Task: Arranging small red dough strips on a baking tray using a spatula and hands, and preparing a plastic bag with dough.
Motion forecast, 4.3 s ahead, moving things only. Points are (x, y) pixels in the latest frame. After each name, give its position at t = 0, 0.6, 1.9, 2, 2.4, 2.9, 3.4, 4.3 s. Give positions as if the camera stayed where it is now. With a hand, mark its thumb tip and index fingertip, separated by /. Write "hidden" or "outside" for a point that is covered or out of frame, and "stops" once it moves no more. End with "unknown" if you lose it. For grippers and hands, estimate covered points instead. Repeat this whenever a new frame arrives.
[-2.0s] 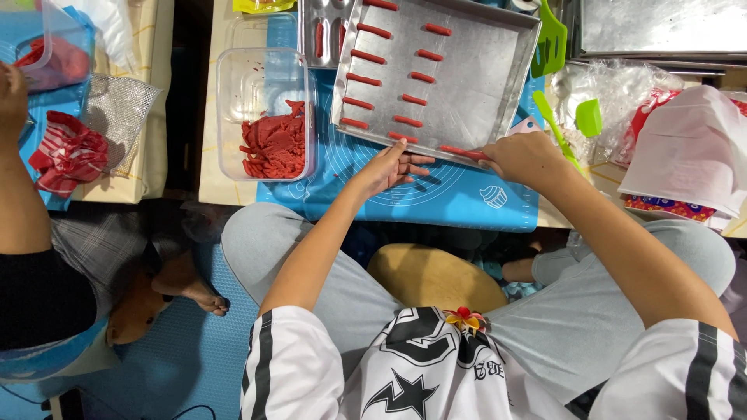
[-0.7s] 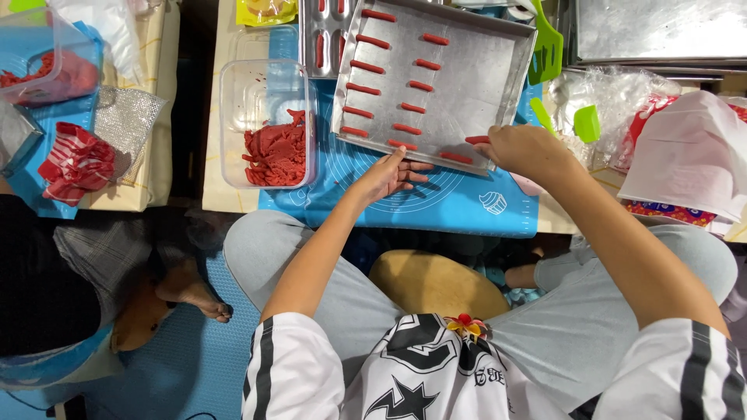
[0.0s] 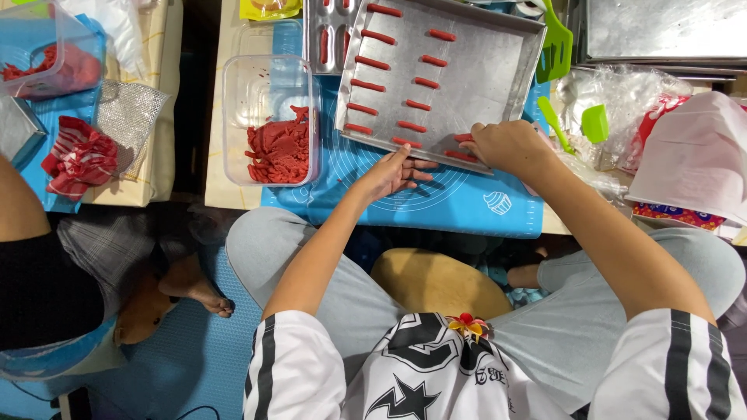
clear plastic piping bag of red dough: (500, 145) (498, 143) (512, 150) (513, 150) (516, 150) (517, 151) (540, 125) (504, 125)
right hand: (464, 141)/(488, 138) (468, 141)/(487, 137) (485, 148)/(498, 149) (487, 148)/(499, 149) (494, 149)/(502, 150) (495, 149)/(502, 149) (510, 119)/(527, 118) (469, 120)/(490, 120)

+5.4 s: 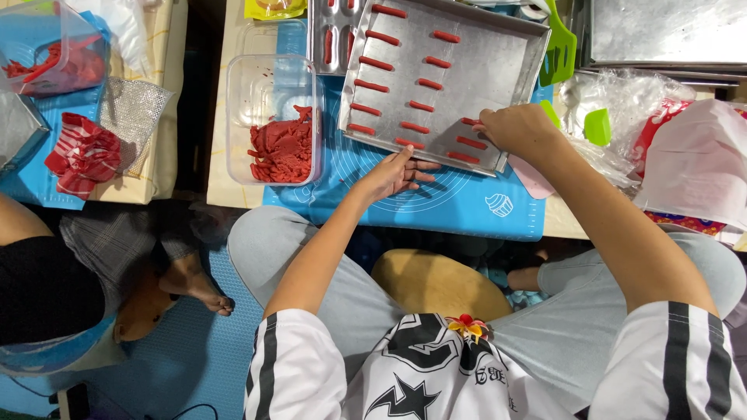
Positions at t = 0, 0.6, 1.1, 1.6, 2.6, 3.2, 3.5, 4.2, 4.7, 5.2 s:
clear plastic piping bag of red dough: (511, 129) (520, 133) (525, 135) (527, 134) (593, 128) (576, 128) (581, 133) (558, 131) (550, 130) (548, 133)
left hand: (409, 145)/(429, 161) (408, 146)/(429, 158) (407, 146)/(428, 158) (407, 145)/(428, 158) (408, 141)/(425, 163) (426, 145)/(431, 153) (434, 155)/(446, 161) (415, 127)/(433, 127) (414, 123)/(432, 122) (415, 122)/(434, 119)
right hand: (485, 124)/(495, 124) (493, 125)/(505, 130) (505, 130)/(509, 136) (501, 127)/(510, 133) (581, 100)/(580, 109) (591, 90)/(585, 85) (592, 93)/(556, 82) (543, 104)/(533, 98) (579, 75)/(539, 114) (565, 79)/(547, 119)

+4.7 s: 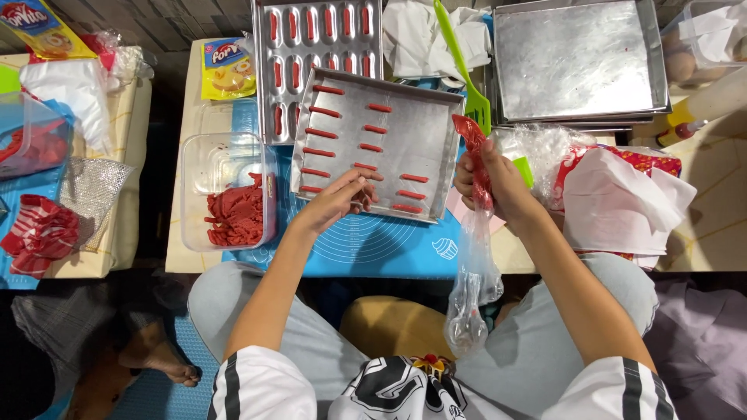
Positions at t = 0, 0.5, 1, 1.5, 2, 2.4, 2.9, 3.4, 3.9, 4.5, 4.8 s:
clear plastic piping bag of red dough: (479, 181) (475, 184) (464, 184) (471, 180) (479, 168) (463, 165) (457, 170) (458, 169) (463, 169) (468, 169) (471, 170)
left hand: (362, 178)/(380, 176) (363, 177)/(381, 174) (364, 179)/(380, 176) (372, 190)/(385, 188) (386, 222)/(389, 227) (388, 220)/(389, 225) (390, 218)/(393, 205) (386, 216)/(393, 206) stops
right hand: (493, 135)/(468, 166) (481, 140)/(473, 172) (467, 159)/(452, 155) (476, 141)/(466, 163) (447, 159)/(469, 160) (430, 162)/(452, 158) (426, 168)/(447, 163) (429, 169)/(448, 163) (435, 167)/(450, 164) (451, 164)/(456, 169) (460, 163)/(463, 173)

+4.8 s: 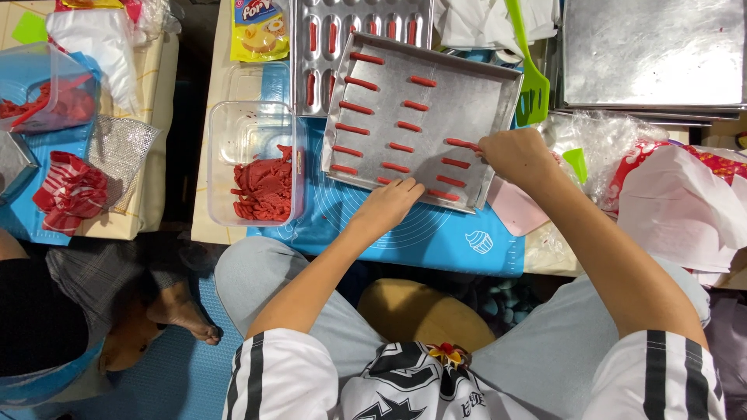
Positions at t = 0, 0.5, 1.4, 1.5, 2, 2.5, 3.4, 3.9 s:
clear plastic piping bag of red dough: (509, 157) (517, 159) (501, 135) (500, 136) (498, 137) (495, 136) (502, 136) (510, 138)
right hand: (497, 149)/(499, 160) (491, 151)/(501, 158) (466, 125)/(490, 121) (465, 127)/(488, 124) (464, 129)/(487, 129) (460, 128)/(484, 126) (472, 127)/(488, 125) (481, 126)/(494, 129)

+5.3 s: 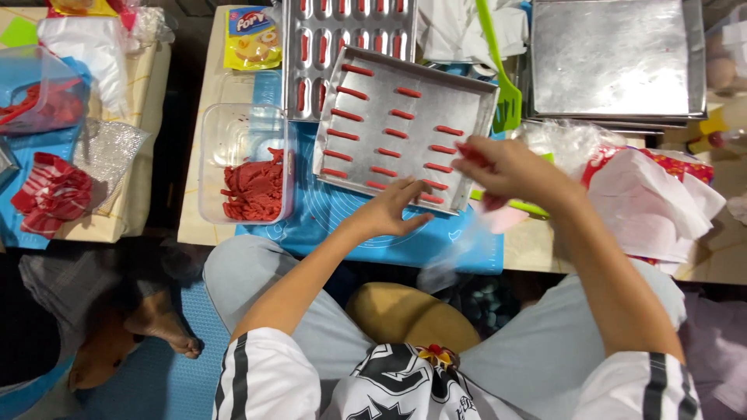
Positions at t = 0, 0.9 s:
clear plastic piping bag of red dough: (490, 187) (437, 209)
left hand: (427, 219)/(430, 196) (437, 198)/(440, 226)
right hand: (462, 169)/(471, 169) (427, 193)/(420, 192)

